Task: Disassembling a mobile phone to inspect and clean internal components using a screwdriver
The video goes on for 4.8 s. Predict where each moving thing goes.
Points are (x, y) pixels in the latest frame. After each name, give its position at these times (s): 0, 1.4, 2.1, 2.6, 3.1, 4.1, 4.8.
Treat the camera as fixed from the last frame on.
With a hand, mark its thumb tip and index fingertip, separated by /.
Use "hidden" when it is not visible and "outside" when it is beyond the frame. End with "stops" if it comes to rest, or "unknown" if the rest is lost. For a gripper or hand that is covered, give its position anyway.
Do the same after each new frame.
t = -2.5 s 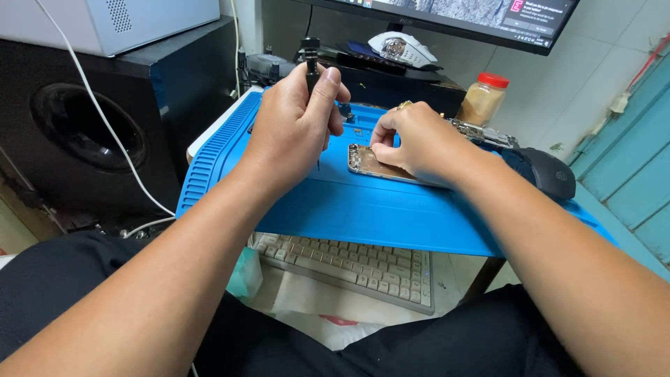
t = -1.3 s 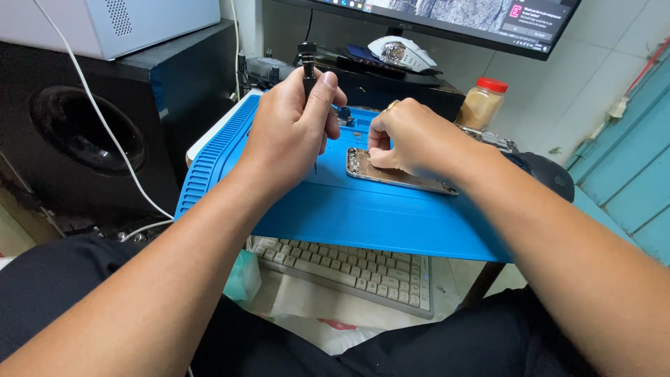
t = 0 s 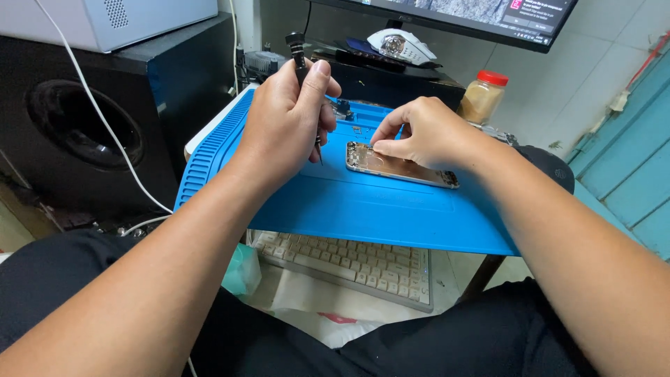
black precision screwdriver: (301, 73) (303, 76) (323, 94) (346, 102) (347, 101) (348, 102) (331, 77)
left hand: (323, 66)/(335, 95) (327, 70)/(337, 98) (347, 100)/(345, 99) (358, 119)/(360, 107) (359, 119)/(362, 107) (358, 120)/(362, 108) (353, 88)/(351, 90)

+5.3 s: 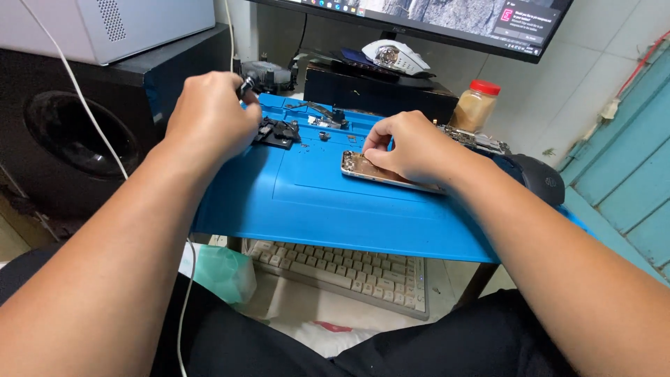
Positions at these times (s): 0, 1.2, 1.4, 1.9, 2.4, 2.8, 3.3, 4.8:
black precision screwdriver: (244, 89) (246, 98) (245, 98) (247, 94) (276, 60) (284, 52) (289, 56) (337, 115)
opened phone housing: (389, 174) (362, 170) (362, 170) (362, 170) (392, 174) (396, 172) (396, 172) (389, 173)
small dark flex cable: hidden hidden (285, 99) (348, 143) (361, 164) stops
left hand: (252, 99)/(250, 106) (254, 123)/(255, 120) (257, 120)/(254, 121) (253, 117)/(249, 113) (287, 62)/(293, 72) (300, 51)/(308, 81) (306, 59)/(315, 79) (345, 131)/(350, 112)
right hand: (367, 155)/(367, 163) (295, 105)/(297, 119) (311, 84)/(306, 96) (372, 117)/(367, 126) (373, 152)/(371, 158) (434, 53)/(426, 42) (408, 93)/(402, 70) (376, 152)/(374, 156)

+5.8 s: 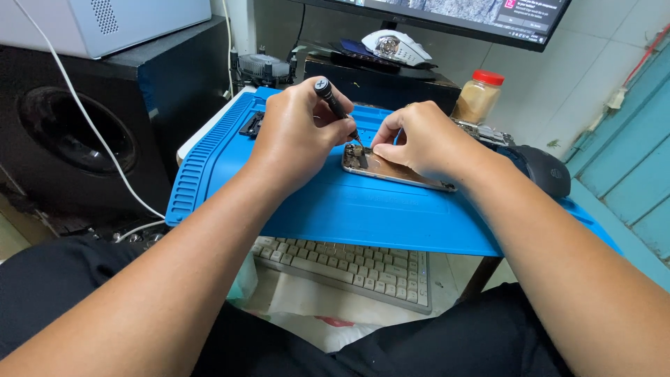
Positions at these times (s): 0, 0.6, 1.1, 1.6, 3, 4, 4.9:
black precision screwdriver: (337, 108) (340, 111) (337, 110) (337, 112) (324, 78) (356, 151) (355, 149)
left hand: (348, 126)/(351, 107) (349, 129)/(355, 111) (349, 126)/(352, 111) (349, 129)/(351, 114) (342, 84)/(341, 99) (369, 160)/(352, 148) (366, 160)/(351, 151)

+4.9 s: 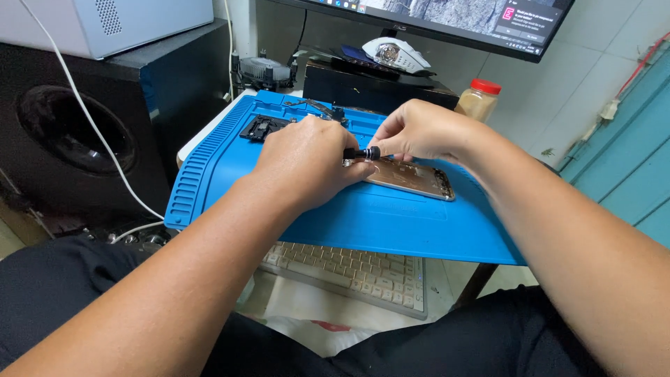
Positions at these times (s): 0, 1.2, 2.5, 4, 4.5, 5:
black precision screwdriver: (355, 154) (368, 154) (283, 36) (328, 95) (333, 102) (333, 104)
left hand: (366, 164)/(351, 155) (369, 169)/(370, 155) (302, 40)/(321, 57) (343, 89)/(322, 90) (349, 95)/(328, 100) (349, 95)/(328, 99)
right hand: (372, 154)/(371, 156) (380, 154)/(379, 155) (385, 141)/(375, 149) (388, 143)/(379, 127) (388, 143)/(381, 136) (388, 142)/(383, 137)

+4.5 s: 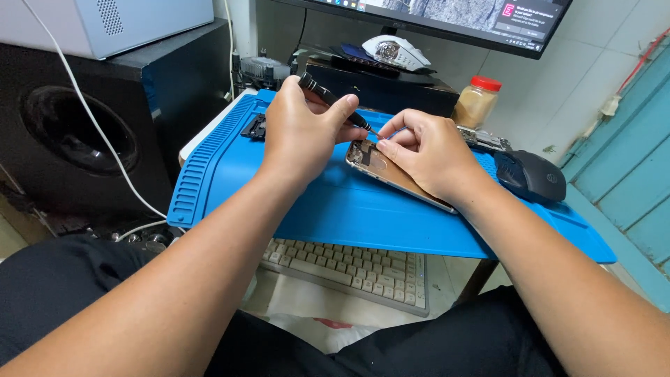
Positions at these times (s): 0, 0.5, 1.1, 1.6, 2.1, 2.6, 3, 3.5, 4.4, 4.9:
black precision screwdriver: (333, 102) (333, 103) (335, 103) (336, 102) (306, 83) (328, 93) (336, 110) (339, 123) (348, 142) (348, 142)
left hand: (349, 94)/(329, 99) (349, 94)/(328, 98) (353, 95)/(333, 97) (354, 95)/(334, 98) (298, 61)/(291, 71) (325, 74)/(316, 85) (338, 109)/(335, 112) (339, 119)/(341, 115) (345, 135)/(347, 136) (347, 135)/(347, 136)

